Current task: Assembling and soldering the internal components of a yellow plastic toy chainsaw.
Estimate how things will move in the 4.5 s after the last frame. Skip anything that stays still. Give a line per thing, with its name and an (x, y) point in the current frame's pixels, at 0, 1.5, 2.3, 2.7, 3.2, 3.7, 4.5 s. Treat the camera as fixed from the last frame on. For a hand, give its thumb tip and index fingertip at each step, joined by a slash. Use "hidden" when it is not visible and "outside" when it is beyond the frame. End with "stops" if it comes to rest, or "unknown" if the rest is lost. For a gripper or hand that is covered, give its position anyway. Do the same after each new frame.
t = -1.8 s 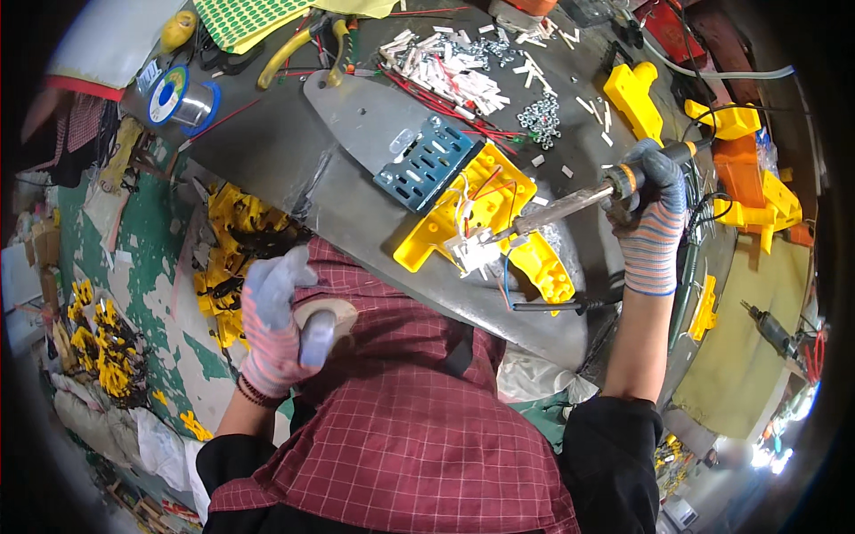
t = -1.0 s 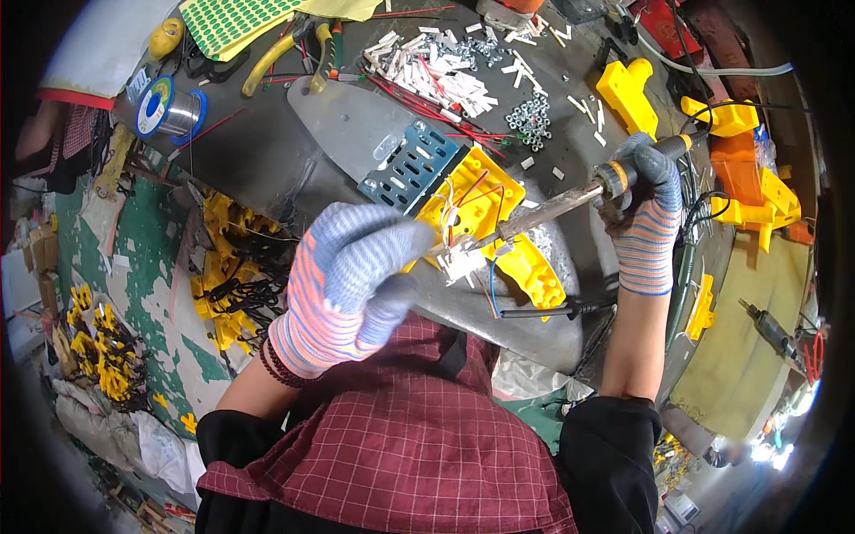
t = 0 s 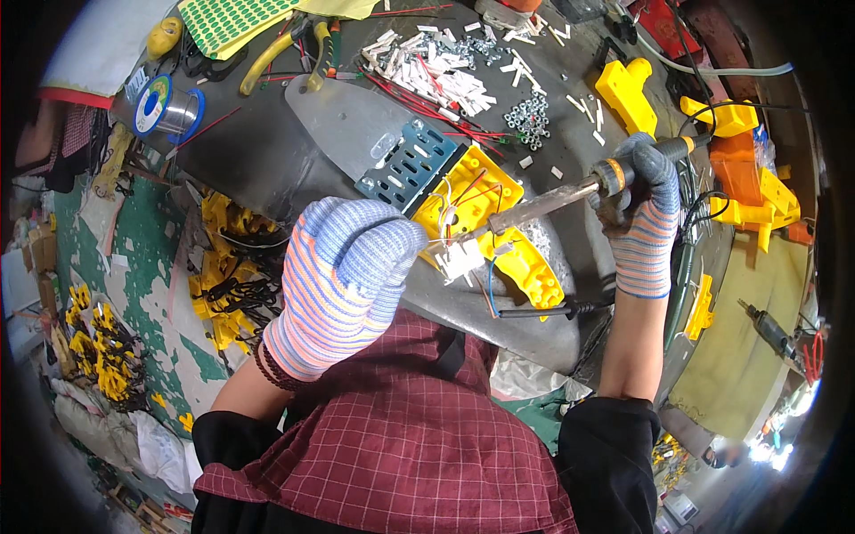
soldering iron: (598, 182) (604, 185) (644, 174) (671, 202) (636, 215) (613, 197) (612, 191)
black power cord: (568, 310) (568, 310) (568, 310) (579, 305) (579, 250) (568, 248) (564, 249)
thin piece of solder wire: (436, 242) (454, 243) hidden hidden hidden hidden hidden
left hand: (400, 249)/(408, 234) (423, 258)/(437, 237) (469, 244)/(476, 205) (505, 200)/(498, 179) (483, 147)/(496, 144) (459, 223)/(479, 201) (459, 235)/(480, 205)
right hand: (643, 153)/(634, 155) (646, 152)/(639, 160) (683, 149)/(672, 154) (712, 178)/(700, 176) (682, 193)/(672, 192) (661, 168)/(647, 166) (650, 166)/(643, 156)

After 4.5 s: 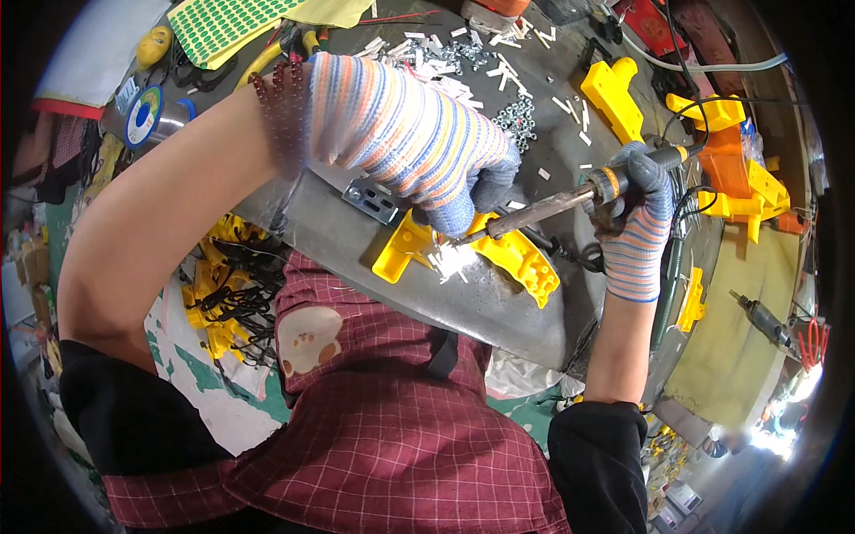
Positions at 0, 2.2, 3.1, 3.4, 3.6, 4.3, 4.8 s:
yellow plastic housing with metal blade: (414, 238) (400, 251) (435, 201) (471, 189) (474, 194) (473, 190) (442, 196)
soldering iron: (597, 187) (594, 67) (594, 67) (594, 67) (594, 67) (594, 67) hidden
black power cord: (552, 246) (594, 248) stops
left hand: (449, 236)/(467, 206) (444, 231)/(461, 213) (431, 224)/(461, 210) (428, 234)/(445, 224) (426, 235)/(439, 228) (425, 234)/(448, 229) (386, 213)/(420, 189)
right hand: (634, 161)/(627, 151) (442, 305)/(479, 249) (439, 280)/(473, 248) (436, 283)/(473, 248) (436, 284)/(471, 248) (435, 285)/(468, 254) (446, 275)/(475, 241)

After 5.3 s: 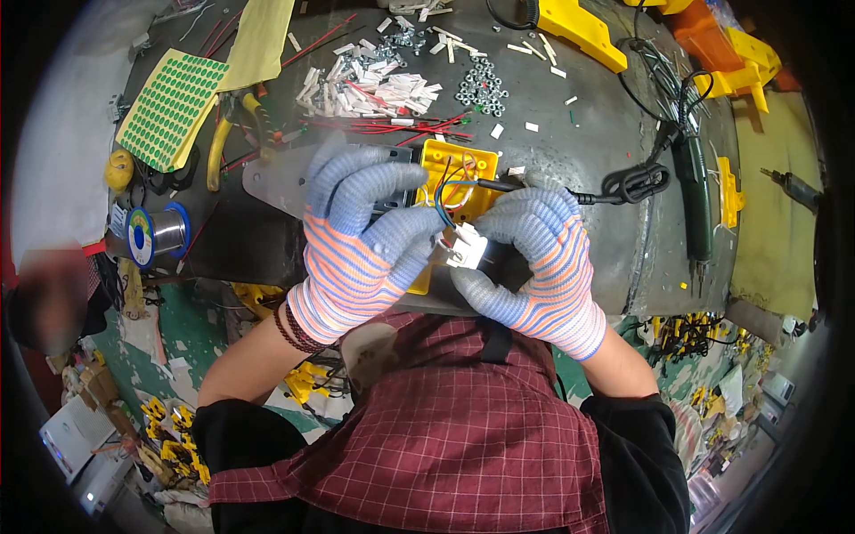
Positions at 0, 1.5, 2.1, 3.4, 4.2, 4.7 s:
yellow plastic housing with metal blade: (441, 191) (449, 184) (432, 198) (439, 237) (424, 237) (444, 219)
white switch block with wires: (466, 247) (463, 240) (460, 240) (482, 204) (462, 191) (459, 197)
left hand: (426, 237)/(429, 222) (418, 287)/(443, 267) (382, 250)/(426, 211) (414, 233)/(430, 187) (404, 263)/(410, 186) (399, 237)/(423, 170)
right hand: (471, 272)/(486, 230) (461, 271)/(477, 230) (453, 267)/(488, 222) (498, 194)/(488, 180) (489, 221)/(481, 187) (483, 234)/(479, 204)

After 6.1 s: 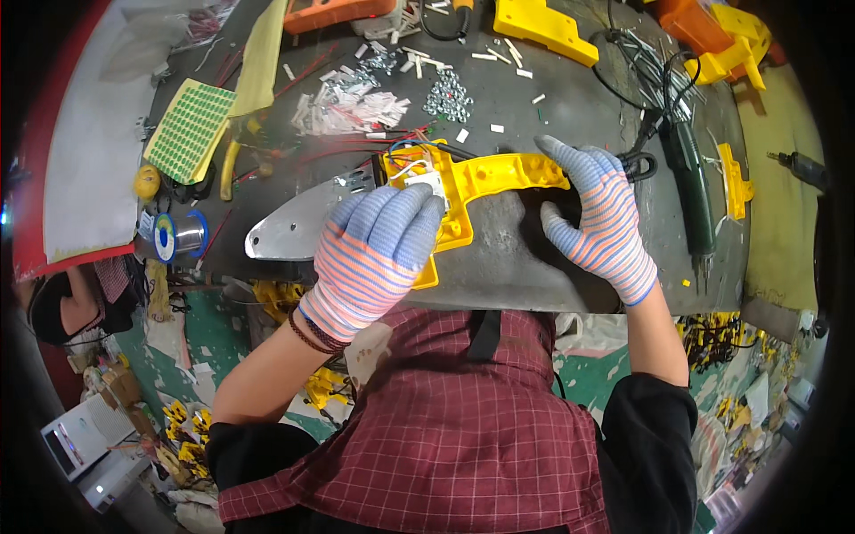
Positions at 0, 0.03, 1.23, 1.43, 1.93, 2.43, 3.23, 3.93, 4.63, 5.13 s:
yellow plastic housing with metal blade: (434, 194) (436, 193) (348, 279) (357, 282) (384, 243) (404, 227) (392, 223) (394, 224) (411, 226) (413, 228)
left hand: (408, 237)/(435, 202) (409, 235)/(435, 199) (337, 298)/(345, 256) (340, 294)/(351, 256) (326, 248)/(337, 213) (343, 228)/(356, 194) (324, 224)/(346, 201) (329, 227)/(344, 201) (351, 231)/(359, 200) (363, 233)/(368, 195)
right hand: (549, 206)/(548, 148) (553, 202)/(551, 147) (426, 78)/(416, 66) (436, 81)/(430, 65) (642, 267)/(644, 251) (646, 275)/(652, 266) (696, 299)/(700, 296) (698, 300)/(702, 294) (698, 299)/(700, 294) (684, 208)/(706, 178)

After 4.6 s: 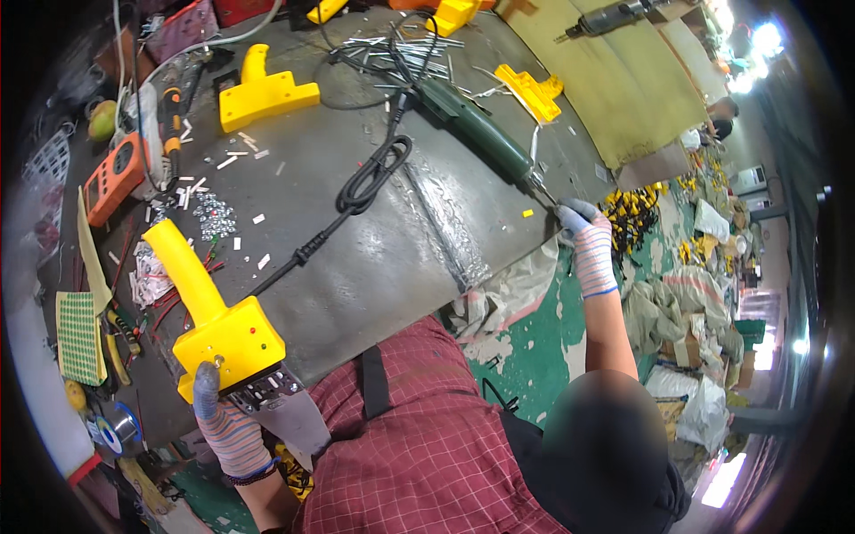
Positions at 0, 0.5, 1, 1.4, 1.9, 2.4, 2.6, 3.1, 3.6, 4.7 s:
yellow plastic housing with metal blade: (230, 344) (225, 347) (210, 359) (215, 367) (222, 367) (223, 364) (221, 356) stops
dark green electric screwdriver: (478, 131) (460, 117) (427, 270) (212, 488) (233, 490) (247, 517) (313, 450) (397, 322) (373, 386) (292, 415)
left hand: (202, 369)/(203, 338) (208, 367)/(204, 332) (221, 353)/(224, 325) (234, 356)/(230, 330) (245, 356)/(238, 337) (237, 350)/(235, 331) (246, 345)/(206, 339) (164, 231)/(162, 216) (187, 345)/(192, 332) (204, 379)/(184, 361)
right hand: (560, 211)/(560, 204) (484, 150)/(490, 109) (493, 284)/(445, 177) outside/(196, 460) (281, 502)/(194, 463) outside/(177, 492) (387, 510)/(213, 343) (412, 365)/(361, 147) (413, 454)/(349, 272) (361, 527)/(174, 348)

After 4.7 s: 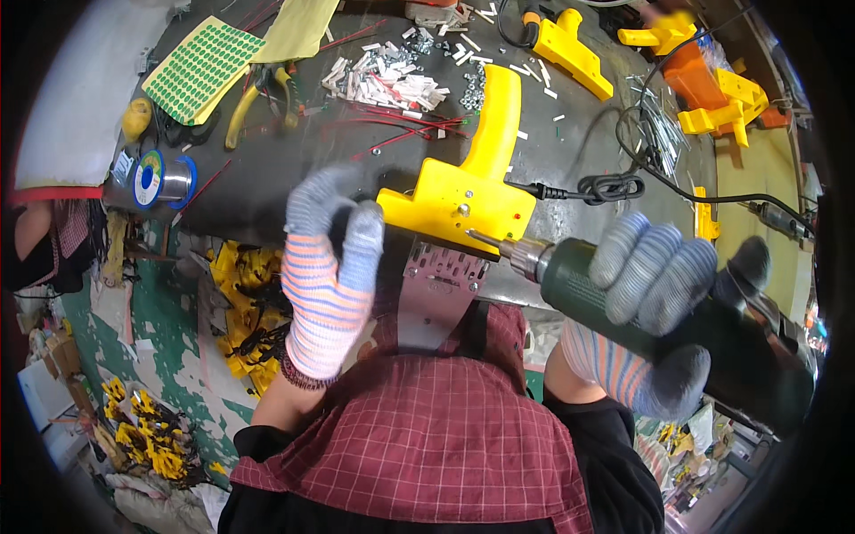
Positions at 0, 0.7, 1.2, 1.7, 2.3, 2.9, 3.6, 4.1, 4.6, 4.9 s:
yellow plastic housing with metal blade: (465, 207) (458, 207) (475, 179) (457, 212) (442, 254) (460, 213) (420, 201) (465, 193) (435, 174) (424, 190)
dark green electric screwdriver: (661, 320) (627, 345) (732, 309) (681, 231) stops
black power cord: (577, 192) (577, 192) (577, 192) (577, 192) (577, 192) (577, 192) (593, 202) (559, 205) stops
white switch block with wires: hidden hidden hidden (476, 216) (476, 216) (476, 216) (436, 203) (430, 206) (426, 207) (423, 208)
left hand: (384, 214)/(361, 178) (437, 217)/(396, 204) (445, 193)/(400, 165) (444, 300)/(424, 248) (441, 275)/(420, 201) (417, 270)/(407, 182) (397, 261)/(384, 152) (465, 216)/(475, 198) (465, 238)/(487, 211) (486, 260)/(511, 210)
right hand: (695, 417)/(755, 242) (599, 386)/(646, 298) (796, 341)/(803, 260) (678, 237)/(696, 218) (466, 247)/(438, 208) (587, 169)/(572, 142) (604, 221)/(604, 202) (571, 223)/(567, 209) stops

